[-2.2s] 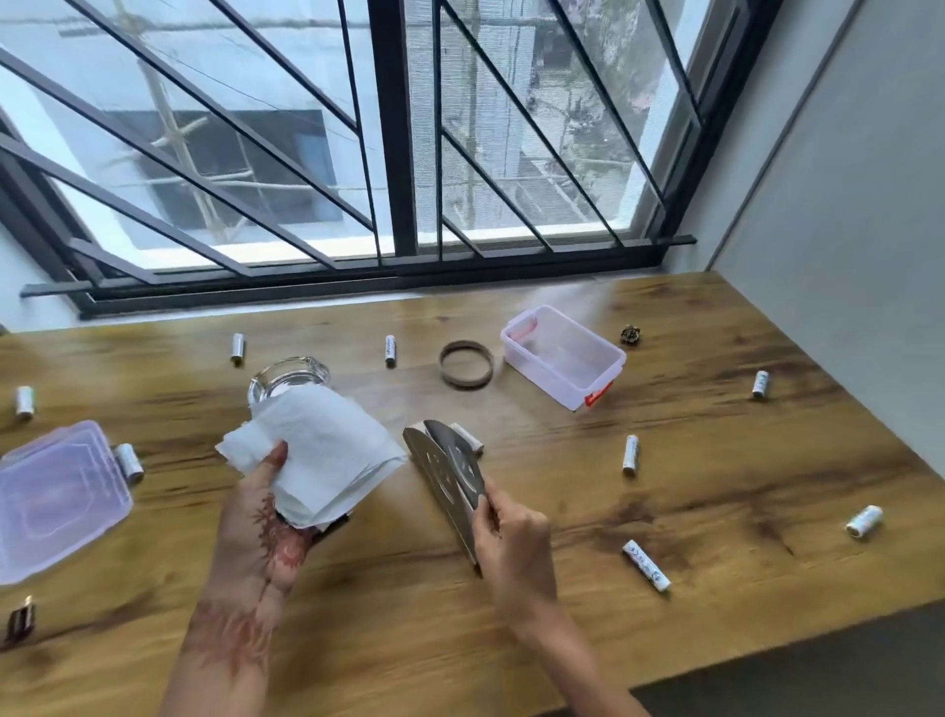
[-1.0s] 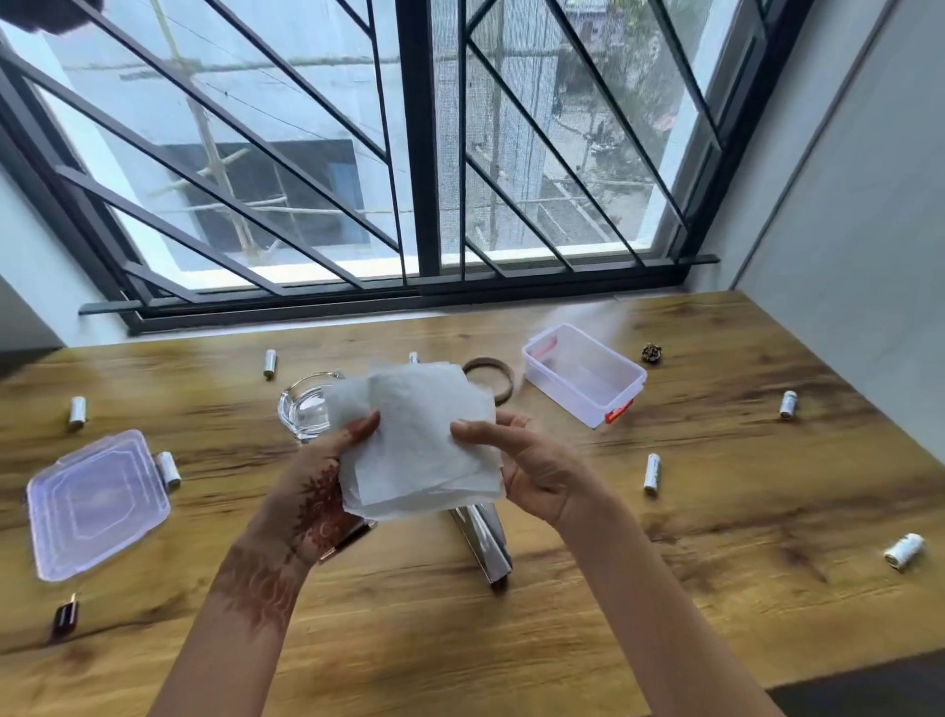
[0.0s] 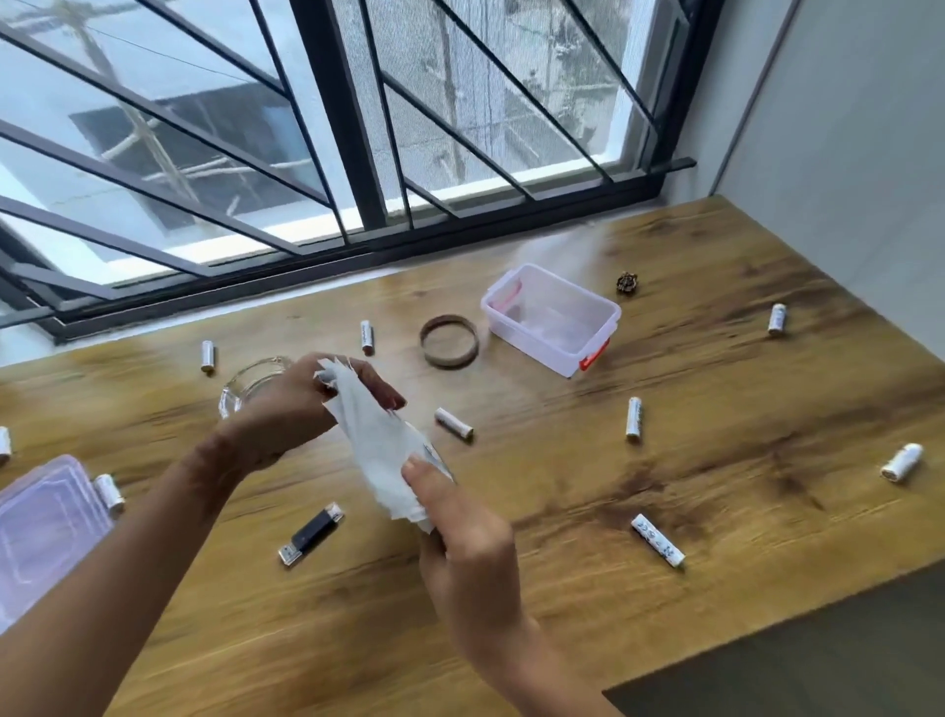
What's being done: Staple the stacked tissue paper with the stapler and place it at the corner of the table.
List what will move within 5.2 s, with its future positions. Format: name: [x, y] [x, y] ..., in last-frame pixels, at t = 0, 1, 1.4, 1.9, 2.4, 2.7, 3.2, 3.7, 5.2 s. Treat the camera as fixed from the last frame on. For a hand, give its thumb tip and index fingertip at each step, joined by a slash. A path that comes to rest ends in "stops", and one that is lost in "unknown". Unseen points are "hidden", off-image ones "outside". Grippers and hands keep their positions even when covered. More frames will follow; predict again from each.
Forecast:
stack of white tissues: [381, 441] [410, 458] [412, 465] [415, 456] [505, 345] [680, 231] [785, 157] [767, 169] [765, 185]
metal napkin holder: [439, 466] [439, 466] [439, 466] [394, 513] [494, 382] [697, 255] [811, 163] [784, 177] [750, 218]
left hand: [377, 423]/[401, 411] [371, 429]/[406, 409] [379, 482]/[350, 442] [426, 514]/[414, 462] [501, 414]/[508, 356] [674, 291]/[699, 250] [789, 204]/[824, 179] [764, 206]/[792, 184] [549, 363]/[561, 326]
right hand: [437, 494]/[411, 450] [451, 512]/[445, 481] [425, 540]/[469, 454] [438, 529]/[455, 471] [508, 425]/[536, 370] [669, 309]/[699, 270] [774, 216]/[790, 189] [763, 215]/[770, 200] [645, 364]/[659, 327]

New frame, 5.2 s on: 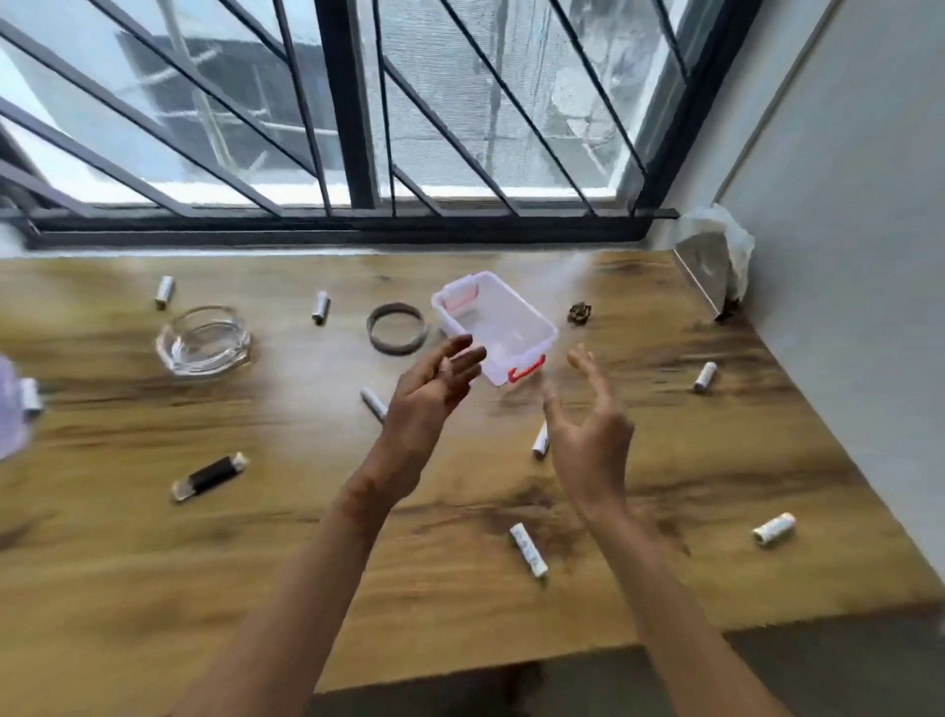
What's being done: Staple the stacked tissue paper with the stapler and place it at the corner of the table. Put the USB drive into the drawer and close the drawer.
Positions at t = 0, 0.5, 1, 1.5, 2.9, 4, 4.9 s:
black USB drive: [210, 476] [201, 480] [192, 484] [163, 472] [125, 695] outside outside
wooden drawer: hidden hidden hidden hidden [555, 635] [555, 635] [576, 682]
left hand: [452, 362]/[474, 331] [148, 494]/[189, 456] [24, 510]/[62, 473] outside [116, 691]/[95, 659] outside/[299, 677] outside
right hand: [545, 384]/[569, 353] [268, 487]/[275, 445] [197, 495]/[178, 489] [141, 482]/[124, 470] [156, 630]/[124, 653] outside outside

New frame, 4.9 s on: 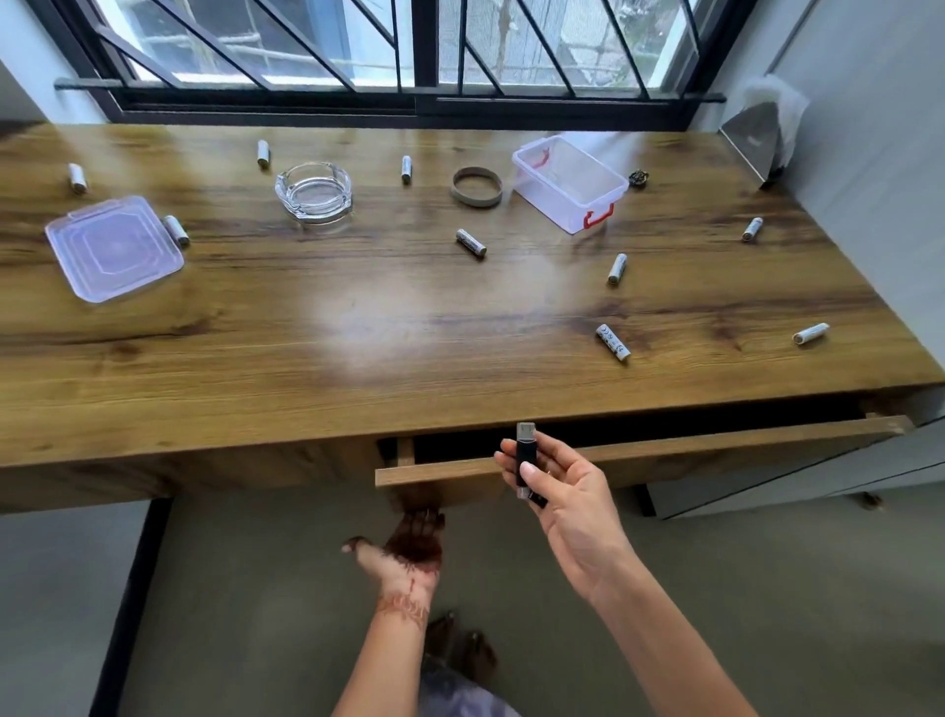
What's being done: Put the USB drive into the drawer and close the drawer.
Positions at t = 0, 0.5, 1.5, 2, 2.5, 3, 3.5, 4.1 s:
black USB drive: [526, 458] [523, 445] [526, 506] [496, 552] [484, 544] [484, 544] [484, 544] hidden
wooden drawer: [642, 458] [652, 496] [694, 567] [704, 606] [704, 606] [704, 606] [696, 580] [662, 455]
left hand: [352, 528]/[421, 497] [342, 466]/[339, 444] [460, 578]/[449, 595] [452, 579]/[429, 511] [452, 581]/[431, 510] [457, 578]/[433, 530] [507, 591]/[452, 488] [487, 493]/[433, 383]
right hand: [522, 466]/[523, 429] [524, 444]/[522, 405] [525, 503]/[523, 476] [488, 537]/[499, 536] [498, 521]/[503, 510] [528, 560]/[538, 532] [502, 642]/[528, 498] [488, 495]/[516, 382]

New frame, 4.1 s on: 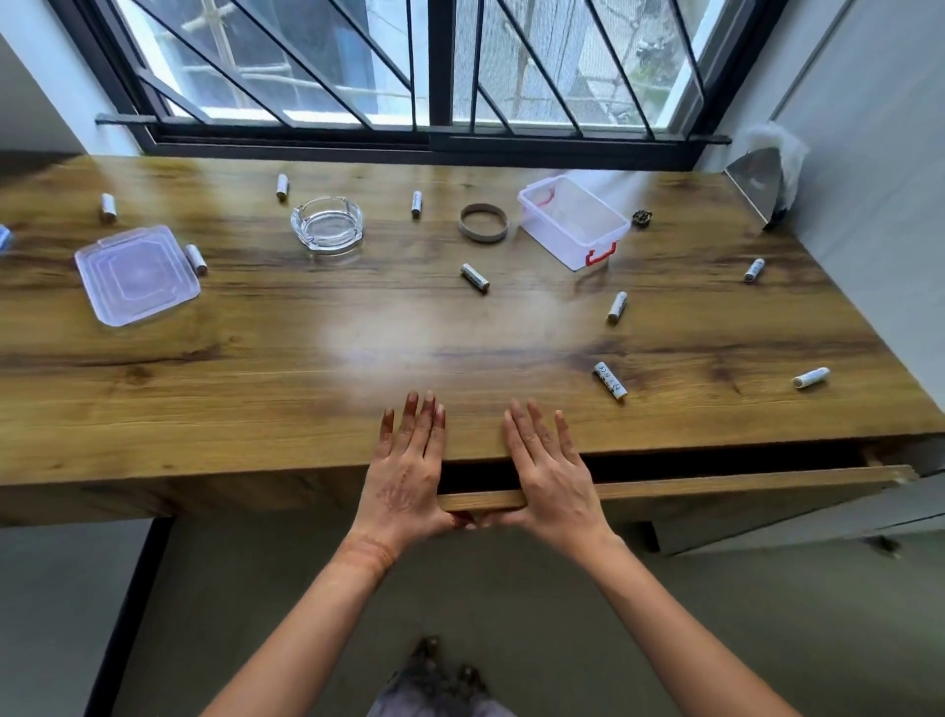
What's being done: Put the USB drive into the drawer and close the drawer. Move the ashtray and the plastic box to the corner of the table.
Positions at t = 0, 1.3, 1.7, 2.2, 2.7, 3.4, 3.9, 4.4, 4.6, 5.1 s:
wooden drawer: [657, 495] [687, 469] hidden hidden hidden hidden hidden hidden hidden hidden
glass ashtray: [328, 225] [328, 225] [328, 225] [330, 220] [345, 201] [630, 140] [717, 181] [712, 194] stops
left hand: [480, 526]/[432, 413] [477, 376]/[419, 320] [411, 265]/[357, 217] [352, 239]/[294, 205] [352, 223]/[308, 169] [640, 167]/[615, 111] [733, 193]/[716, 156] [731, 202]/[722, 159] [729, 206]/[713, 166] [694, 187]/[666, 144]
right hand: [481, 528]/[514, 415] [469, 399]/[503, 346] [429, 276]/[453, 234] [359, 232]/[372, 202] [370, 225]/[372, 182] [642, 163]/[668, 124] [724, 195]/[743, 167] [716, 212]/[732, 186] [714, 217]/[730, 194] [696, 196]/[703, 174]

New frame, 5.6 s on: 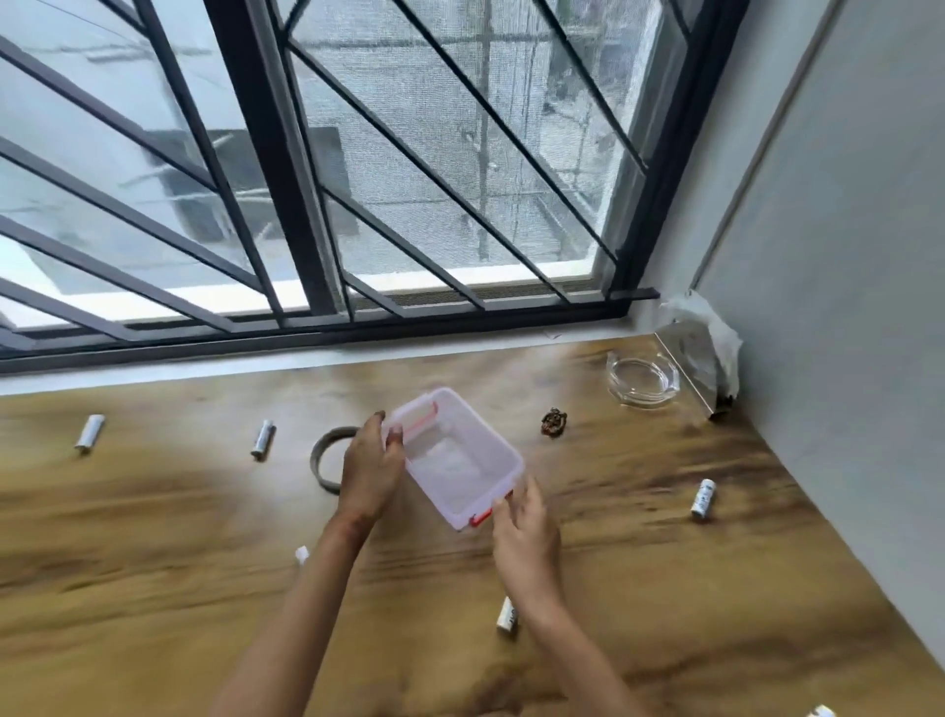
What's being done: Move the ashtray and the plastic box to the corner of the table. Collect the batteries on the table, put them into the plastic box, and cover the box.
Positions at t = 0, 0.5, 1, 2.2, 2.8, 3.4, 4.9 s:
clear plastic box with red clips: [452, 457] [419, 456] [154, 597] [89, 665] stops
white battery: [303, 556] [303, 556] hidden [302, 561] [254, 431] [155, 478] outside
white battery: [263, 439] [263, 439] [263, 439] [263, 439] [263, 439] [168, 484] [73, 704]
left hand: [396, 426]/[393, 421] [336, 448]/[356, 438] [36, 649]/[59, 642] outside [18, 683]/outside [14, 681]/outside [40, 672]/outside
right hand: [500, 502]/[502, 477] [472, 504]/[490, 448] [245, 583]/[258, 541] [299, 571]/[307, 570] [252, 431]/[266, 432] [153, 484]/[172, 489] [54, 457]/[67, 425]

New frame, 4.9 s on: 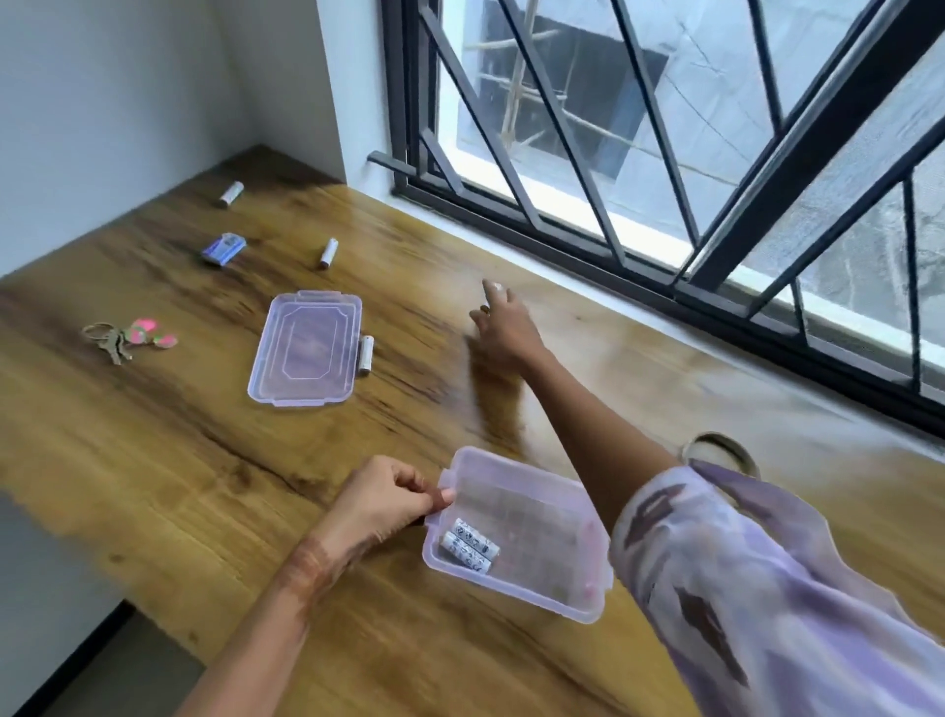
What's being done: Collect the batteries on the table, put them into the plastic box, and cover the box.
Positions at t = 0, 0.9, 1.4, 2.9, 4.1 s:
white battery: [496, 288] [475, 510] [472, 526] stops
white battery: [365, 355] [365, 355] [365, 355] [381, 313] [504, 449]
white battery: [328, 253] [328, 253] [328, 253] [327, 246] [488, 451]
left hand: [455, 493]/[432, 511] [452, 490]/[436, 512] [455, 491]/[439, 513] [343, 244]/[317, 246] [463, 436]/[466, 415]
right hand: [476, 310]/[486, 285] [497, 518]/[485, 519] [514, 515]/[480, 495] [374, 319]/[381, 317] [482, 470]/[482, 455]

